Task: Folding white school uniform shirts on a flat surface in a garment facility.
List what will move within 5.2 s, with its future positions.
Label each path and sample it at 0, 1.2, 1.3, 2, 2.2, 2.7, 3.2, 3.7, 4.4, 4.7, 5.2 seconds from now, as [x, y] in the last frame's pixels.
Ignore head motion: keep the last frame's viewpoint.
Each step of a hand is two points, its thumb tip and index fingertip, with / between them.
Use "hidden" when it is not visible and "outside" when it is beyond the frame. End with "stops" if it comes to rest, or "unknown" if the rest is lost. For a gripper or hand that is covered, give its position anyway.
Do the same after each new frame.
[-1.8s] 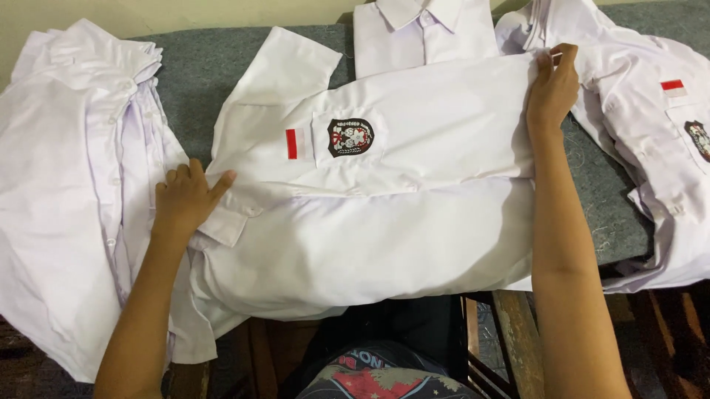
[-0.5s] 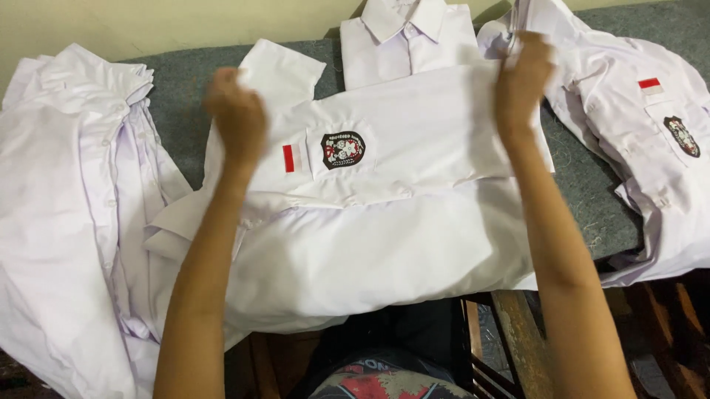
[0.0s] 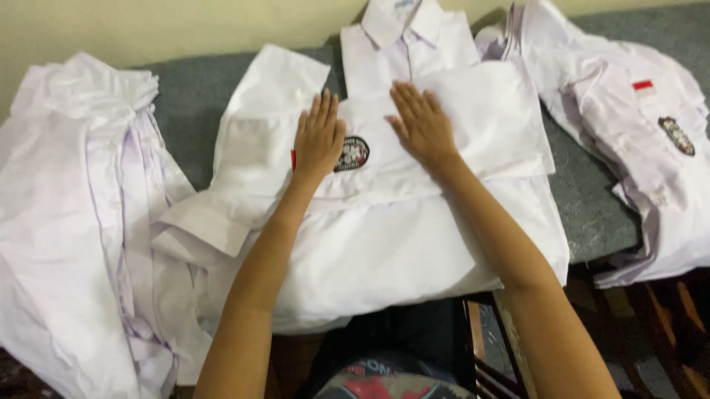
left hand: [341, 120]/[336, 95] [372, 178]/[372, 145] [372, 179]/[372, 146] [268, 189]/[253, 161] [254, 189]/[241, 163] [298, 192]/[300, 182] [269, 173]/[269, 174] [176, 144]/[167, 147] [321, 87]/[324, 66] [310, 79]/[302, 50] [280, 66]/[272, 43]
right hand: [387, 117]/[390, 88] [476, 185]/[470, 156] [511, 177]/[508, 151] [411, 193]/[404, 169] [444, 184]/[440, 160] [451, 183]/[448, 157] [432, 188]/[432, 172] [433, 187]/[434, 173] [438, 187]/[435, 171] stops

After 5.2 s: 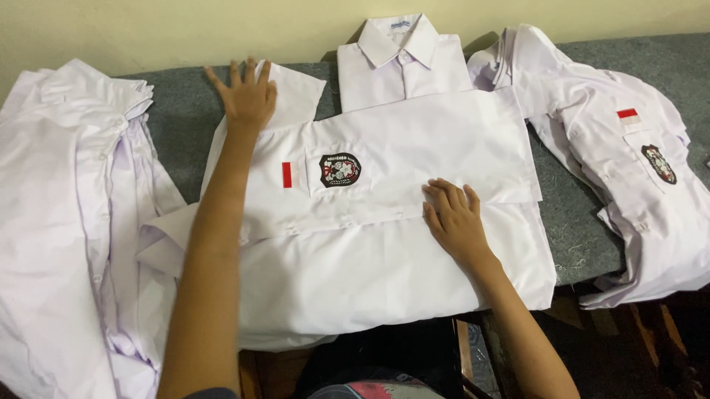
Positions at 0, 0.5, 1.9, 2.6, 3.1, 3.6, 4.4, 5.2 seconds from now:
left hand: [275, 82]/[268, 58] [299, 212]/[307, 183] [207, 281]/[186, 306] [222, 268]/[213, 247] [254, 243]/[237, 226] [249, 237]/[239, 233] [236, 238]/[227, 242] [235, 239]/[231, 242]
right hand: [429, 204]/[425, 189] [441, 206]/[436, 182] [545, 203]/[552, 213] [433, 216]/[434, 205] [253, 223]/[251, 218] [240, 227]/[241, 221] [241, 236]/[253, 227] [251, 234]/[248, 233]

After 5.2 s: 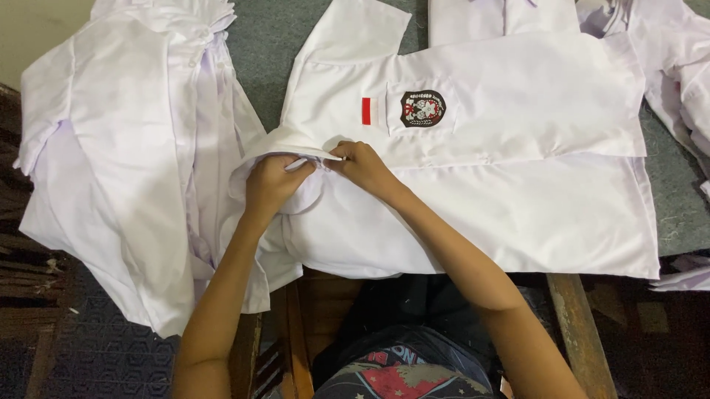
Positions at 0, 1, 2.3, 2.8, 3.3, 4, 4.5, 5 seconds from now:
left hand: [318, 161]/[310, 166] [305, 153]/[298, 155] [293, 153]/[268, 155] [292, 151]/[272, 149] [297, 150]/[276, 154] stops
right hand: [327, 163]/[323, 162] [311, 170]/[325, 164] [320, 167]/[324, 159] [319, 165]/[324, 161] [325, 166]/[332, 159] [339, 166]/[332, 166] stops

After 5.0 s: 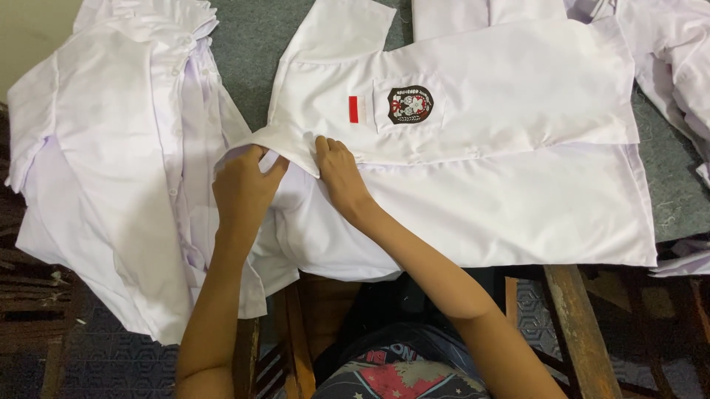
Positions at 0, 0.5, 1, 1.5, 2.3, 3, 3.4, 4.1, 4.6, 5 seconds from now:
left hand: [286, 156]/[268, 162] [278, 154]/[259, 155] [274, 167]/[252, 161] [282, 183]/[260, 153] [250, 145]/[218, 132] [320, 164]/[298, 137] [319, 165]/[298, 135] [343, 173]/[347, 142] [323, 160]/[322, 138] [307, 154]/[307, 131]
right hand: [324, 169]/[321, 158] [313, 169]/[318, 166] [313, 169]/[311, 165] [305, 171]/[301, 166] [329, 188]/[319, 161] [476, 158]/[470, 134] [591, 148]/[599, 118] [631, 127]/[635, 136] [628, 140]/[641, 130] [628, 143]/[630, 152]

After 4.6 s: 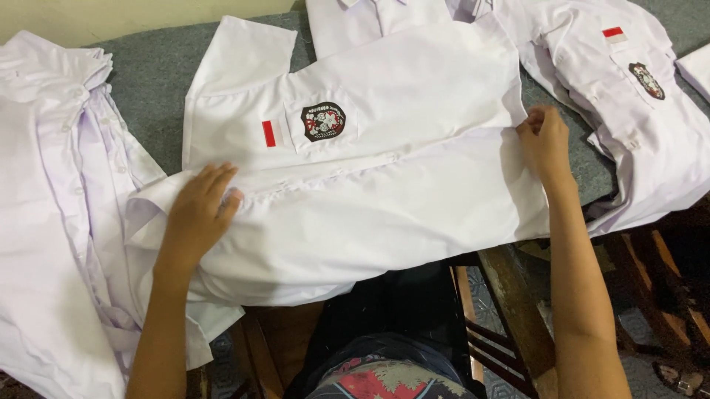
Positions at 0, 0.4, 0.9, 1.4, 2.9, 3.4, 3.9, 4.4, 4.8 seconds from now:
left hand: [239, 192]/[236, 169] [223, 188]/[220, 164] [233, 204]/[230, 174] [306, 219]/[308, 193] [275, 175]/[277, 185] [271, 177]/[275, 189] [271, 178]/[276, 186] [270, 179]/[274, 184] [272, 185]/[277, 180]
right hand: [524, 124]/[533, 114] [526, 126]/[529, 133] [525, 142]/[544, 146] [406, 199]/[398, 180] [288, 193]/[289, 189] [288, 192]/[287, 190] [287, 189]/[285, 192] [282, 188]/[283, 190] [281, 186]/[289, 186]

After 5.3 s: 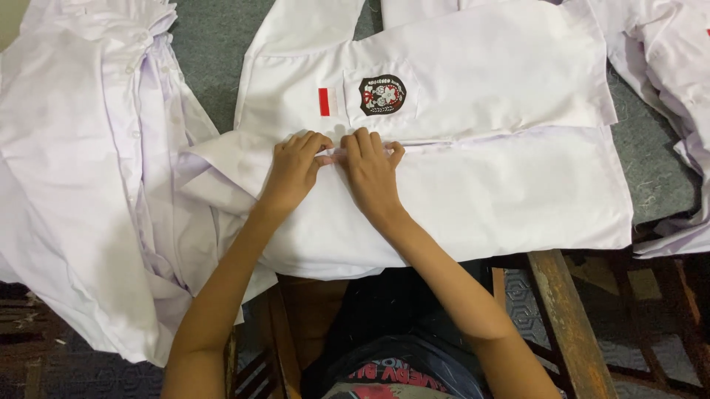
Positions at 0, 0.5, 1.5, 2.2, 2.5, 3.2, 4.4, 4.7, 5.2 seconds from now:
left hand: [326, 156]/[330, 149] [328, 152]/[325, 151] [325, 154]/[323, 154] [324, 156]/[323, 156] [325, 155]/[324, 158] [322, 158]/[326, 158] [256, 140]/[260, 135] [232, 115]/[216, 122] [244, 122]/[226, 137]
right hand: [338, 155]/[347, 150] [335, 157]/[339, 147] [332, 155]/[338, 157] [333, 154]/[337, 153] [335, 154]/[338, 153] [356, 169]/[347, 163] [615, 109]/[619, 101] [605, 93]/[608, 110] [594, 100]/[600, 105]

